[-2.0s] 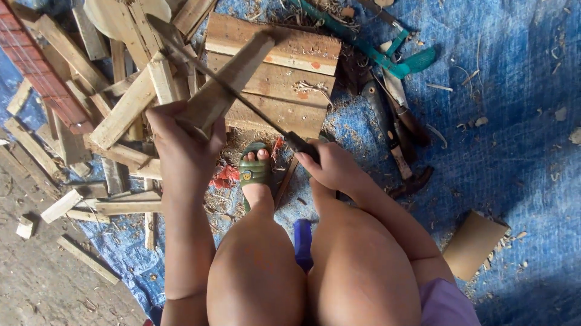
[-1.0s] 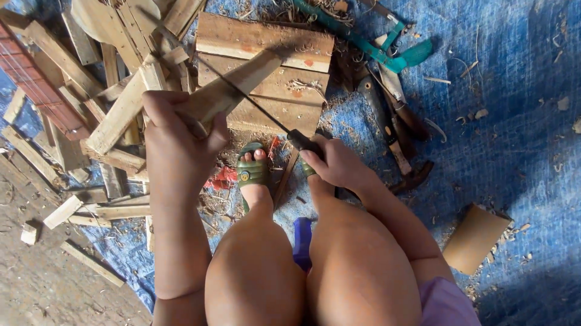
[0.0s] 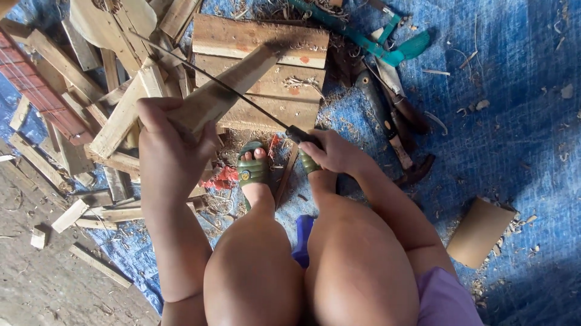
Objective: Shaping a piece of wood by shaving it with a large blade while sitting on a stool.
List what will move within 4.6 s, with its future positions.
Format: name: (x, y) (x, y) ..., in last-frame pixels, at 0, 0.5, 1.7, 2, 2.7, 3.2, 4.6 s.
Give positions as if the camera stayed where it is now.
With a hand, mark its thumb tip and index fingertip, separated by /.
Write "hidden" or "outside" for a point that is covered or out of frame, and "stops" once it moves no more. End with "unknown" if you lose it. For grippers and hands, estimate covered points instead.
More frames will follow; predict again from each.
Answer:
tapered wooden piece: (222, 91) (218, 90) (219, 89) (212, 88) (211, 87) (215, 87) (205, 139)
long blade with dark handle: (236, 93) (240, 96) (238, 92) (235, 90) (257, 86) (264, 67) (228, 122)
left hand: (210, 125)/(174, 107) (196, 123)/(154, 106) (191, 126)/(163, 116) (179, 123)/(149, 115) (189, 120)/(159, 107) (197, 126)/(167, 94) (184, 182)/(162, 160)
right hand: (305, 142)/(304, 150) (306, 142)/(308, 146) (297, 150)/(305, 159) (297, 140)/(304, 150) (308, 133)/(313, 133) (302, 122)/(308, 136) (290, 161)/(294, 162)

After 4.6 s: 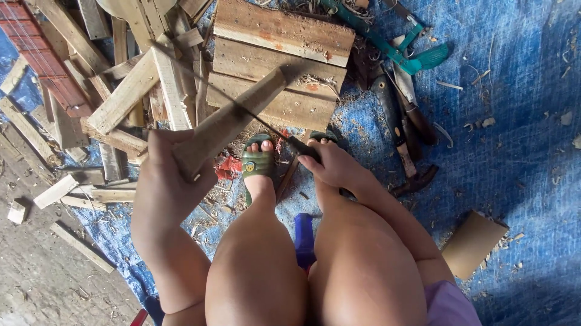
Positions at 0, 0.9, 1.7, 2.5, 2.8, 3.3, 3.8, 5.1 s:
long blade with dark handle: (243, 109) (226, 119) (248, 100) (262, 99) (276, 83) (268, 91) (276, 89) (250, 108)
left hand: (202, 163)/(183, 137) (210, 160)/(181, 142) (210, 153)/(175, 135) (217, 159)/(191, 138) (226, 161)/(198, 139) (222, 153)/(190, 140) (225, 148)/(181, 131) (227, 144)/(176, 132)
right hand: (303, 155)/(305, 157) (301, 158)/(306, 157) (310, 149)/(314, 147) (309, 152)/(316, 163) (317, 137)/(317, 142) (310, 145)/(314, 161) (311, 144)/(318, 162) (308, 146)/(308, 151)

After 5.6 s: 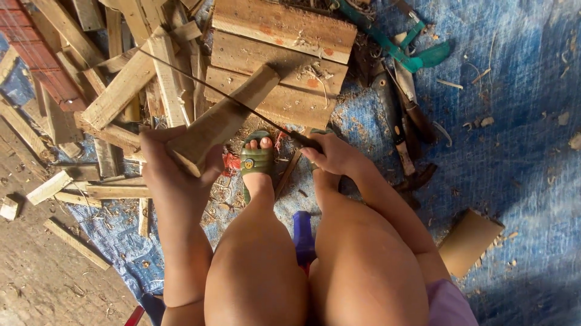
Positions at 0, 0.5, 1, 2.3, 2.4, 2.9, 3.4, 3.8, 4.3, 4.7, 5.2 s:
long blade with dark handle: (240, 103) (241, 113) (246, 96) (235, 102) (235, 104) (261, 117) (240, 114) (241, 104) (263, 96) (249, 99) (263, 91)
left hand: (221, 146)/(177, 134) (205, 149)/(162, 139) (209, 148)/(168, 133) (206, 152)/(173, 138) (209, 153)/(174, 139) (228, 158)/(193, 142) (222, 150)/(182, 134) (220, 151)/(183, 137) (221, 152)/(186, 139) (205, 151)/(171, 138) (218, 152)/(182, 137)
right hand: (304, 146)/(308, 154) (306, 149)/(311, 149) (312, 142)/(313, 134) (303, 144)/(308, 157) (300, 147)/(305, 156) (305, 156)/(307, 166) (304, 162)/(307, 170) (309, 159)/(306, 156) (315, 146)/(321, 142) (309, 148)/(306, 143) (310, 140)/(313, 142)

